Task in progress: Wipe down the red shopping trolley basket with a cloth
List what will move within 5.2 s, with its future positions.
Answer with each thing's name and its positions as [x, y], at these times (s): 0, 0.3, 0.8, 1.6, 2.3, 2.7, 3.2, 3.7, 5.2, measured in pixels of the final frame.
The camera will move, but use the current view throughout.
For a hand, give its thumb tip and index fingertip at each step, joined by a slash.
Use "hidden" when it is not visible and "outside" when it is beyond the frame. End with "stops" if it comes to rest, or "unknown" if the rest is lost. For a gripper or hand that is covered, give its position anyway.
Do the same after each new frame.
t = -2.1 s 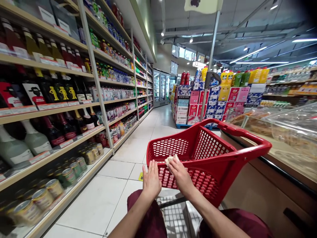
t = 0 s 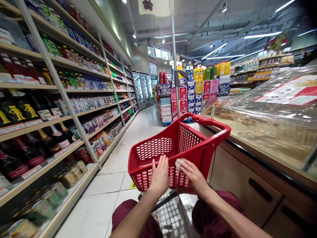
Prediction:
red shopping trolley: [171, 155] [171, 155] [168, 155] [170, 155] [167, 149] [173, 152] [174, 148] [170, 149] [169, 148]
small white cloth: [179, 163] [182, 160] [205, 133] [206, 132] [170, 154] [187, 153] [193, 160] [179, 162] [195, 159]
left hand: [167, 175]/[168, 158] [173, 174]/[173, 157] [172, 174]/[172, 157] [155, 177]/[155, 161] [167, 188]/[163, 168] [155, 182]/[158, 167] [164, 183]/[167, 165] [164, 185]/[165, 167] [159, 183]/[162, 166]
right hand: [185, 171]/[177, 164] [186, 167]/[178, 160] [214, 139]/[205, 135] [211, 140]/[202, 135] [171, 156]/[168, 159] [190, 160]/[184, 157] [193, 168]/[186, 161] [184, 171]/[177, 163] [192, 170]/[184, 160]

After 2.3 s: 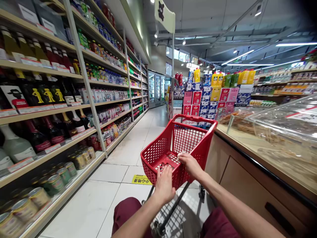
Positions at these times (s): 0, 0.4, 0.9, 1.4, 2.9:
red shopping trolley: [178, 151] [183, 155] [185, 151] [180, 151] [180, 150]
small white cloth: [180, 156] [199, 159] [204, 167] [189, 166] [207, 166]
left hand: [174, 189]/[171, 168] [162, 181]/[166, 166] [171, 183]/[176, 166] [170, 186]/[173, 168] [166, 183]/[170, 166]
right hand: [182, 158]/[177, 161] [201, 166]/[194, 162] [203, 175]/[197, 167] [193, 176]/[187, 166] [202, 177]/[195, 165]

